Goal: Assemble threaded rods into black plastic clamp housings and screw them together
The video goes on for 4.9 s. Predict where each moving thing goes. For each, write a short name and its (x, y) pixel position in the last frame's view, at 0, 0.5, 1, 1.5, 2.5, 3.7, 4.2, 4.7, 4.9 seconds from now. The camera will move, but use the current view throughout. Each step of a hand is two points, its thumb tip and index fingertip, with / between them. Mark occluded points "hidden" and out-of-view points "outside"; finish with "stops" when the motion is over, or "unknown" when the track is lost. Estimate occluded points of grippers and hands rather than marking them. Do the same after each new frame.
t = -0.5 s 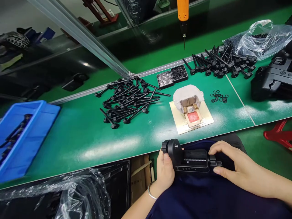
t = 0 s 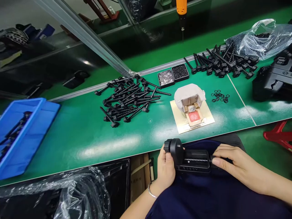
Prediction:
black plastic clamp housing: (188, 158) (188, 159) (179, 157) (217, 121) (205, 99) (201, 103) (204, 107) stops
black threaded rod with knob: (213, 161) (214, 163) (208, 145) hidden hidden hidden hidden hidden hidden
left hand: (168, 153)/(177, 144) (170, 153)/(178, 147) (156, 138)/(170, 135) (179, 154)/(159, 103) (204, 107)/(199, 90) (203, 113)/(197, 91) (201, 111)/(196, 91) stops
right hand: (211, 161)/(215, 166) (210, 163)/(208, 160) (196, 184)/(180, 177) (192, 128)/(201, 89) (202, 75)/(194, 68) (167, 48)/(172, 57) (183, 73)/(192, 90) (188, 88)/(197, 84) (181, 84)/(190, 82)

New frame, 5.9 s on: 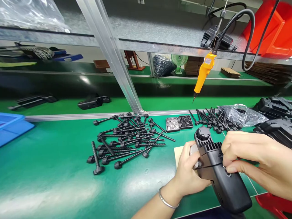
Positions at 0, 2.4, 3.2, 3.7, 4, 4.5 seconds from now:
black plastic clamp housing: (222, 171) (214, 165) (221, 169) (221, 168) (222, 168) (224, 170)
left hand: (213, 172)/(211, 157) (212, 167)/(210, 150) (213, 172)/(213, 153) (214, 171)/(212, 152) (212, 171)/(212, 151) (217, 173)/(213, 155)
right hand: (227, 164)/(235, 174) (184, 118)/(186, 115) (223, 155)/(227, 163) (216, 154)/(219, 150) (216, 152)/(219, 146) (218, 153)/(217, 148)

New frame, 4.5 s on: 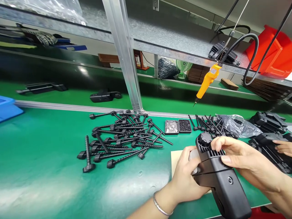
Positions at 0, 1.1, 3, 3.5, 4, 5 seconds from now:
black plastic clamp housing: (223, 178) (225, 176) (221, 172) (221, 171) (217, 167) (206, 164)
orange electric screwdriver: (208, 81) (208, 81) hidden hidden hidden outside
small silver washer: hidden (225, 162) (222, 158) (222, 158) (217, 154) (206, 152)
left hand: (215, 181)/(213, 161) (212, 180)/(211, 166) (210, 178)/(209, 169) (211, 178)/(209, 170) (208, 177)/(209, 169) (210, 176)/(207, 165)
right hand: (221, 159)/(218, 155) (222, 123)/(221, 120) unknown

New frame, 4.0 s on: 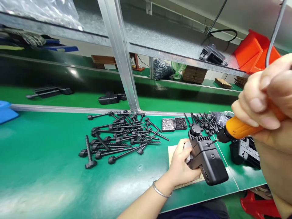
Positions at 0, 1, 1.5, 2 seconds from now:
black plastic clamp housing: (208, 156) (199, 154) (204, 158) (200, 177)
orange electric screwdriver: hidden (270, 55) (212, 78) (212, 78)
small silver washer: (208, 145) (198, 144) (203, 147) hidden
left hand: (200, 165)/(201, 157) (202, 164)/(200, 155) (188, 169)/(197, 146) unknown

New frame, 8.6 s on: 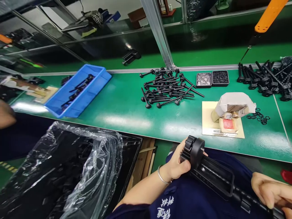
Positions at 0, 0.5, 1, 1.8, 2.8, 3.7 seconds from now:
black plastic clamp housing: (210, 169) (210, 170) (210, 168) (208, 162) stops
black threaded rod with knob: hidden hidden (250, 201) (243, 180) (240, 178) (236, 176)
left hand: (189, 166)/(200, 149) (191, 167)/(203, 155) (194, 168)/(204, 156) (196, 162)/(201, 150) (195, 163)/(199, 149) (197, 164)/(199, 148)

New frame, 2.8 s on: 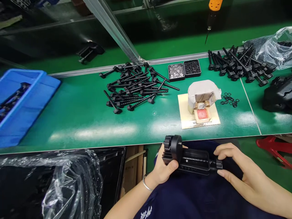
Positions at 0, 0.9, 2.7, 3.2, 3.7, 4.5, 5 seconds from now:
black plastic clamp housing: (188, 157) (188, 157) hidden (213, 109) (217, 104) (213, 104) (212, 105)

